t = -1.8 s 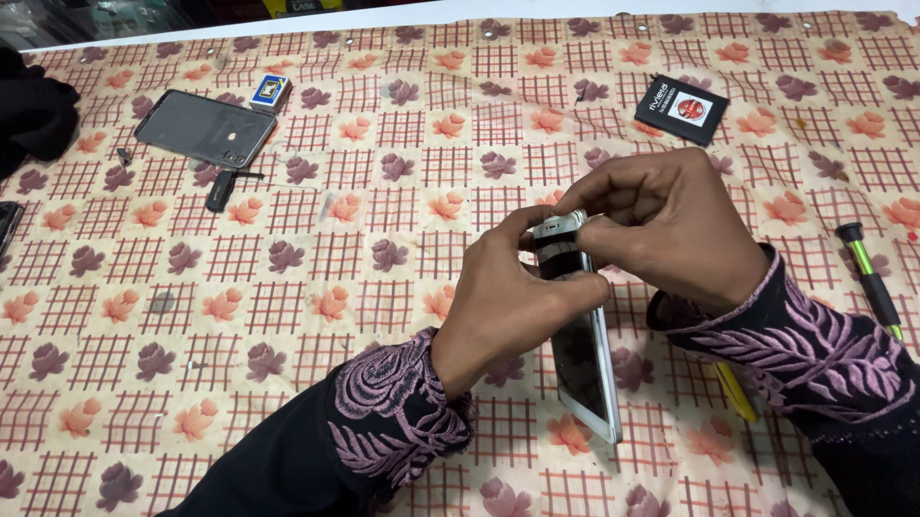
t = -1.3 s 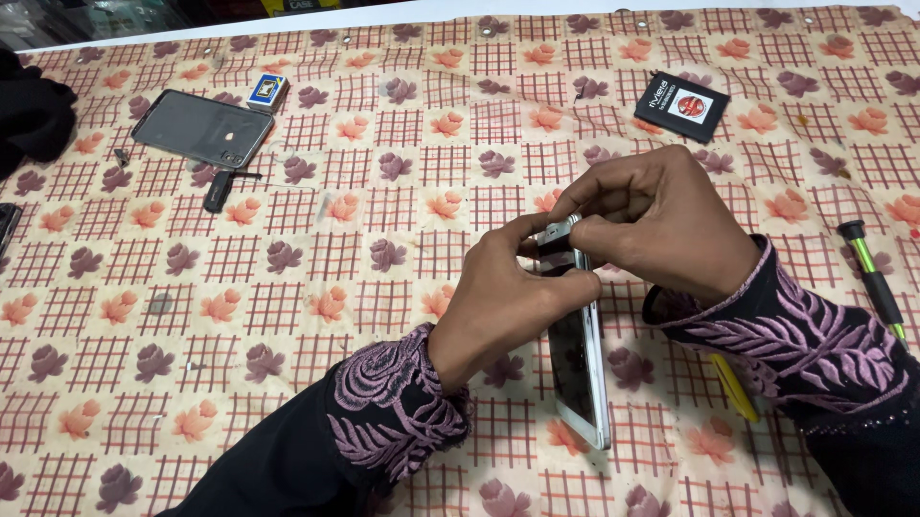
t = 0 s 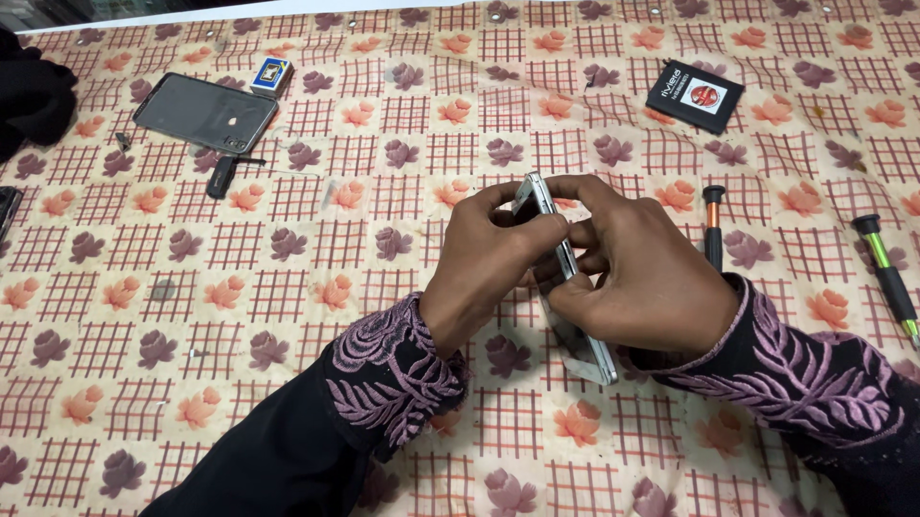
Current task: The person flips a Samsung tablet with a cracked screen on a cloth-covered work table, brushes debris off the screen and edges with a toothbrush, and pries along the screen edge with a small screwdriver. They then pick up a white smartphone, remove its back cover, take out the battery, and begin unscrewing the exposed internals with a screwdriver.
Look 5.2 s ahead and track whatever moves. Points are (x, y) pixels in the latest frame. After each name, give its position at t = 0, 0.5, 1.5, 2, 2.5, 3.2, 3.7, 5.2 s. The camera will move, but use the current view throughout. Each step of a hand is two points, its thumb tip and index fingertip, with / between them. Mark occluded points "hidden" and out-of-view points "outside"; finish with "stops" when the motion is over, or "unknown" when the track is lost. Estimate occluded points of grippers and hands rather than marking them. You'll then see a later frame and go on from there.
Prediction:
white smartphone: (563, 276) (549, 257) (548, 251) (581, 297) (527, 296) (498, 294) (503, 294) (500, 286)
smartphone back cover: (574, 273) (560, 249) (559, 251) (619, 295) (605, 271) (591, 278) (596, 280) (676, 275)
left hand: (557, 222)/(558, 206) (539, 204)/(530, 190) (537, 200)/(534, 182) (577, 251)/(568, 201) (516, 206)/(529, 210) (496, 212)/(494, 199) (497, 228)/(494, 196) (471, 381)/(461, 195)
right hand: (563, 291)/(538, 189) (590, 334)/(553, 207) (582, 338)/(554, 195) (606, 261)/(560, 183) (629, 224)/(600, 150) (617, 228)/(620, 193) (625, 251)/(636, 229) (712, 256)/(712, 193)

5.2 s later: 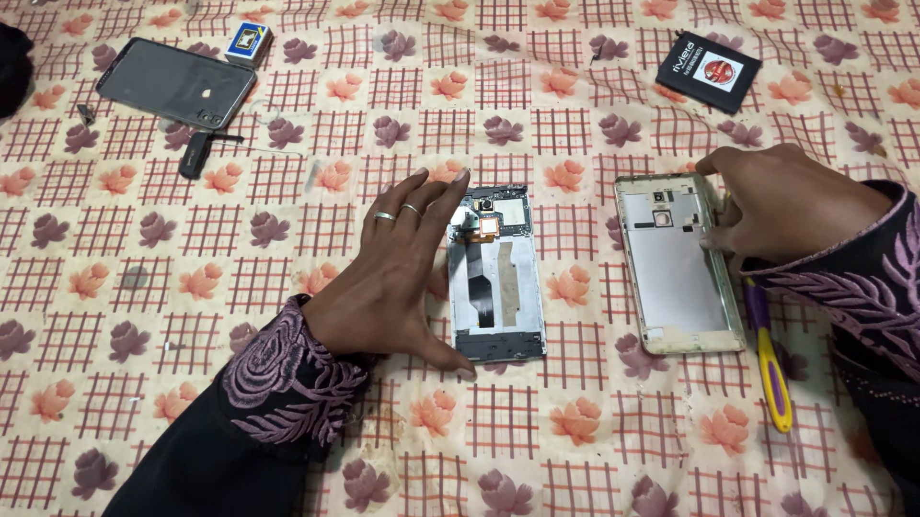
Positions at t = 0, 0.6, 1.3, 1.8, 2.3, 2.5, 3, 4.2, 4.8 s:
white smartphone: (496, 273) (512, 274) (518, 273) (524, 271) (526, 271) (524, 271) (522, 271) (525, 273) (535, 274)
smartphone back cover: (678, 263) (674, 261) (674, 261) (674, 261) (674, 261) (674, 261) (674, 261) (679, 265) (731, 234)
orange and black screwdriver: (724, 233) (724, 233) (724, 233) (724, 233) (724, 233) (724, 233) (724, 233) (635, 253) (598, 266)
left hand: (464, 370)/(455, 177) (486, 374)/(470, 191) (493, 374)/(474, 187) (497, 370)/(478, 176) (499, 368)/(475, 175) (497, 370)/(474, 178) (492, 372)/(471, 177) (499, 372)/(475, 177) (508, 374)/(482, 179)
right hand: (713, 242)/(716, 176) (764, 180)/(758, 141) (760, 247)/(808, 240) (756, 251)/(797, 245) (737, 234)/(762, 225) (725, 495)/(700, 472) (764, 326)/(731, 307) (669, 347)/(636, 220) (618, 289)/(607, 248)

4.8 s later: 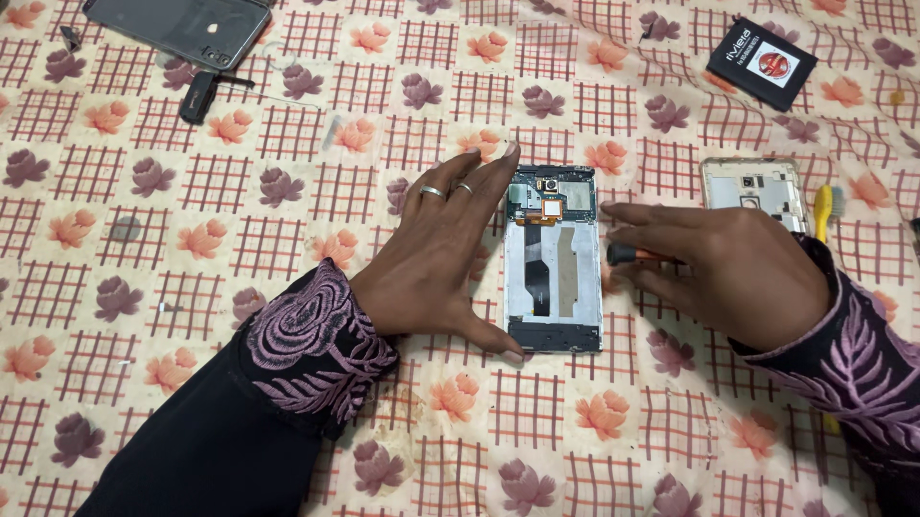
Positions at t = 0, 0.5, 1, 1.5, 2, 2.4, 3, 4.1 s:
orange and black screwdriver: (650, 256) (743, 186) (701, 157) (620, 211) (618, 210) (615, 214) (600, 220) (719, 167)
left hand: (515, 358)/(507, 153) (518, 362)/(510, 153) (520, 364)/(509, 151) (521, 369)/(515, 157) (523, 368)/(515, 157) (533, 333)/(514, 156) (525, 332)/(513, 158) (529, 358)/(515, 158)
right hand: (631, 280)/(623, 237) (692, 201)/(659, 223) (704, 168)/(679, 143) (604, 245)/(603, 193) (604, 242)/(600, 192) (580, 311)/(598, 192) (577, 343)/(604, 193) (705, 178)/(685, 160)

